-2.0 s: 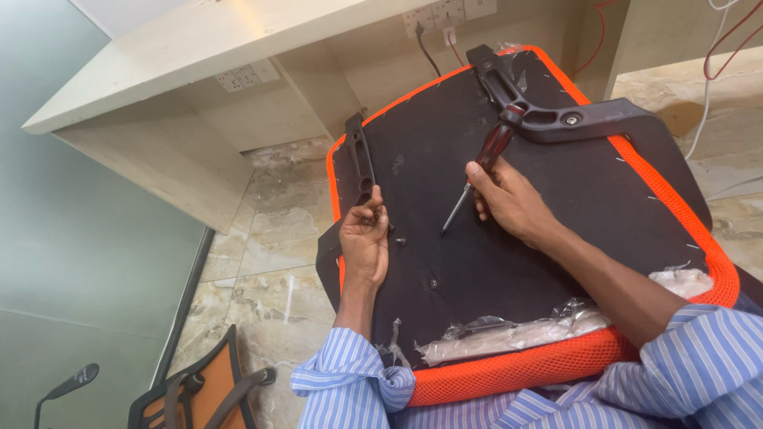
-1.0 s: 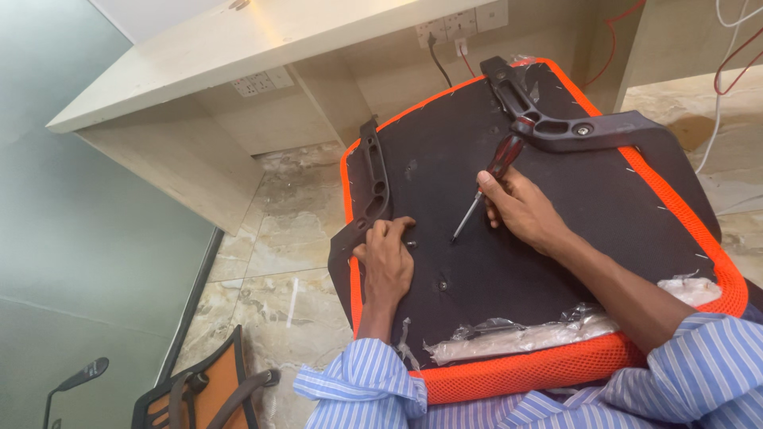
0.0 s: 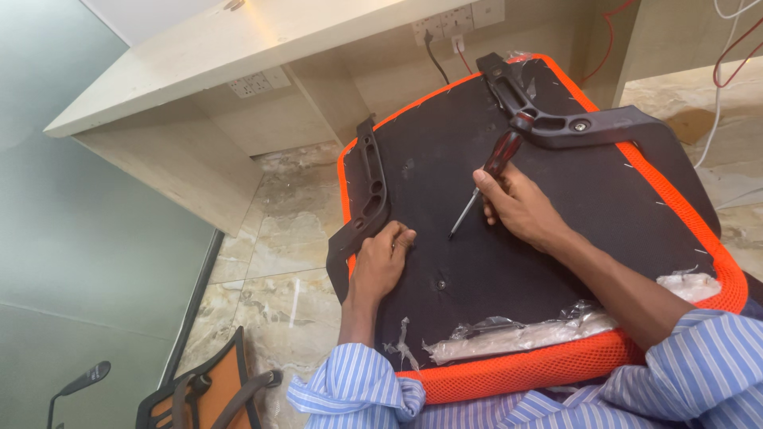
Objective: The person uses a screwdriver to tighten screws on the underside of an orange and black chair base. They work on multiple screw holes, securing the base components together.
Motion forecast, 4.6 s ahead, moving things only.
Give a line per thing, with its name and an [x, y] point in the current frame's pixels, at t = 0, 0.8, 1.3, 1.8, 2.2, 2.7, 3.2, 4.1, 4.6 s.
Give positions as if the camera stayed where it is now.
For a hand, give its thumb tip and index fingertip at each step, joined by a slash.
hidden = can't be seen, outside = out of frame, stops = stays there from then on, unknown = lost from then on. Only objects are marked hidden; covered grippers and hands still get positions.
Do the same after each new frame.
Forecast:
red-handled screwdriver: [494, 167] [501, 159] [498, 143] [472, 145] [455, 140] [457, 131] [439, 124] [431, 128] [413, 129]
small dark metal screw: hidden [393, 196] [398, 179] [407, 180] [406, 174] [406, 175] hidden hidden hidden
left hand: [413, 229]/[408, 235] [381, 193]/[388, 192] [402, 177]/[399, 175] [406, 179]/[402, 173] [409, 178]/[403, 171] [412, 174]/[401, 170] [419, 175]/[412, 172] [425, 174]/[424, 167] [417, 173]/[416, 175]
right hand: [478, 173]/[479, 187] [485, 162]/[485, 171] [477, 150]/[476, 145] [456, 153]/[457, 146] [436, 150]/[437, 150] [435, 140]/[435, 142] [425, 139]/[431, 121] [420, 143]/[429, 134] [414, 147]/[424, 123]

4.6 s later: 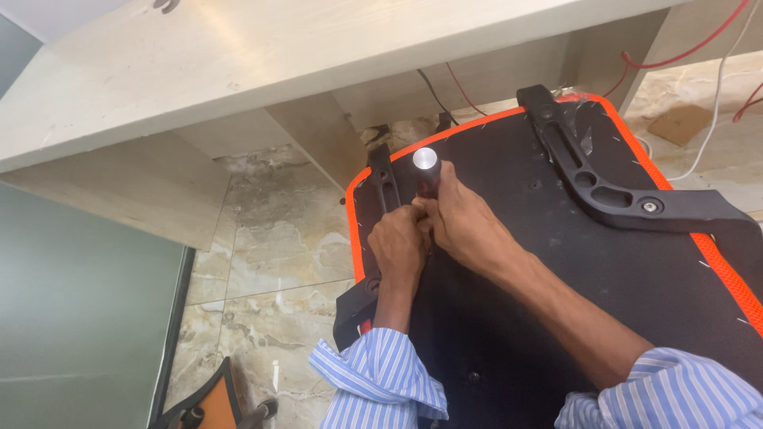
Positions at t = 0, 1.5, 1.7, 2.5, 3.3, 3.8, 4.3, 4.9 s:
red-handled screwdriver: [427, 178] [412, 176] [426, 169] [417, 180] [418, 173] [445, 164] [447, 166] [438, 177]
left hand: [426, 216]/[423, 216] [428, 220]/[420, 225] [429, 222]/[420, 228] [427, 224]/[423, 231] [433, 220]/[433, 222] [446, 230]/[434, 226] [446, 228]/[436, 225] [439, 222]/[436, 230]
right hand: [430, 201]/[439, 169] [402, 203]/[415, 171] [411, 196]/[418, 151] [409, 201]/[412, 161] [413, 193]/[419, 158] [423, 187]/[458, 141] [432, 190]/[455, 146] [416, 198]/[436, 135]

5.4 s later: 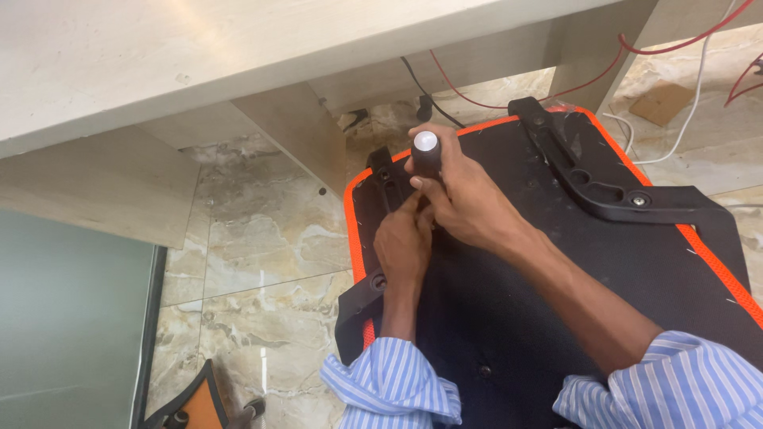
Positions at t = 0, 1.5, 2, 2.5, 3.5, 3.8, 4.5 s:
red-handled screwdriver: [427, 161] [425, 142] [433, 153] [431, 145] [423, 151] [420, 147] [462, 138]
left hand: [429, 209]/[422, 196] [432, 196]/[435, 193] [434, 198]/[434, 202] [443, 202]/[434, 194] [440, 196]/[437, 199] [461, 178]/[454, 193] [471, 171]/[457, 187]
right hand: [417, 180]/[420, 131] [423, 169]/[436, 96] [411, 167]/[425, 104] [430, 169]/[425, 118] [420, 161]/[409, 118] [417, 163]/[420, 128] [458, 154]/[474, 119]

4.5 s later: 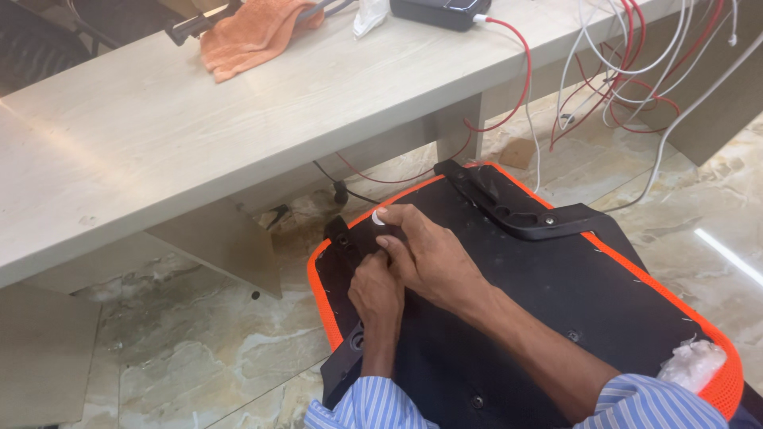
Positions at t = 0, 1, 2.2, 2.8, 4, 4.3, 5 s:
red-handled screwdriver: [384, 228] [374, 237] [370, 234] [368, 238] stops
left hand: [398, 249]/[390, 264] [394, 260]/[386, 265] [396, 265]/[387, 277] [400, 267]/[392, 274] [392, 265]/[385, 274] stops
right hand: [384, 241]/[389, 211] [380, 253]/[377, 229] [370, 246]/[366, 221] [365, 253]/[366, 222] [366, 251]/[351, 225] [368, 251]/[356, 225] [367, 250]/[359, 224]

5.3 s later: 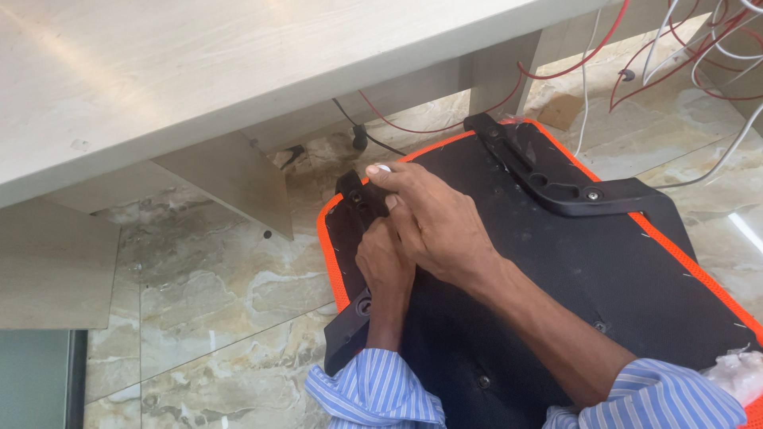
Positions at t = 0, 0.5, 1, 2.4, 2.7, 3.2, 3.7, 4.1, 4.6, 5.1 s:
red-handled screwdriver: [381, 191] [390, 180] [374, 191] [374, 200] [386, 186] [379, 187] [381, 196] [372, 196] [394, 183] [398, 176]
right hand: [393, 202]/[374, 169] [393, 191]/[378, 154] [379, 202]/[354, 167] [375, 217]/[372, 181] [383, 198]/[381, 159] [375, 204]/[366, 163] [382, 212]/[365, 170] [378, 215]/[364, 162] [386, 204]/[391, 155] [391, 192]/[385, 148]

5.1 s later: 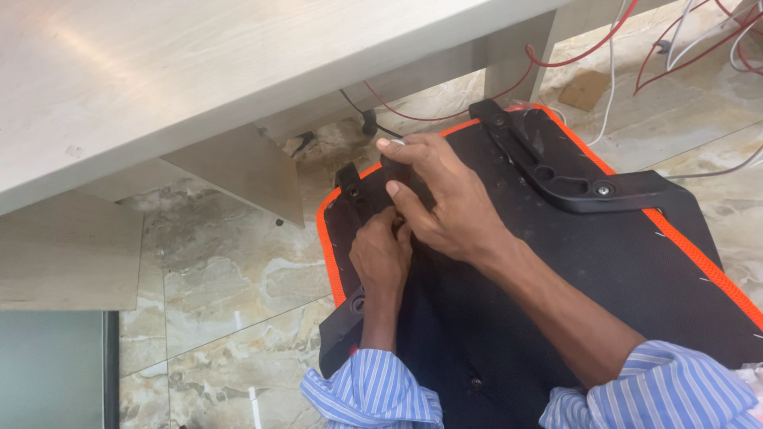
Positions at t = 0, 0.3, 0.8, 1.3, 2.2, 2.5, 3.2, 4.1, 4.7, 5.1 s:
red-handled screwdriver: [397, 170] [380, 184] [390, 177] [387, 182] [384, 184] [393, 179] [385, 183] [389, 186] [369, 195] [371, 198]
right hand: [391, 186]/[383, 140] [381, 202]/[365, 160] [396, 186]/[382, 143] [385, 202]/[387, 159] [383, 203]/[387, 168] [394, 204]/[391, 153] [390, 200]/[383, 153] [392, 207]/[380, 160] [387, 214]/[359, 181] [385, 216]/[356, 182]

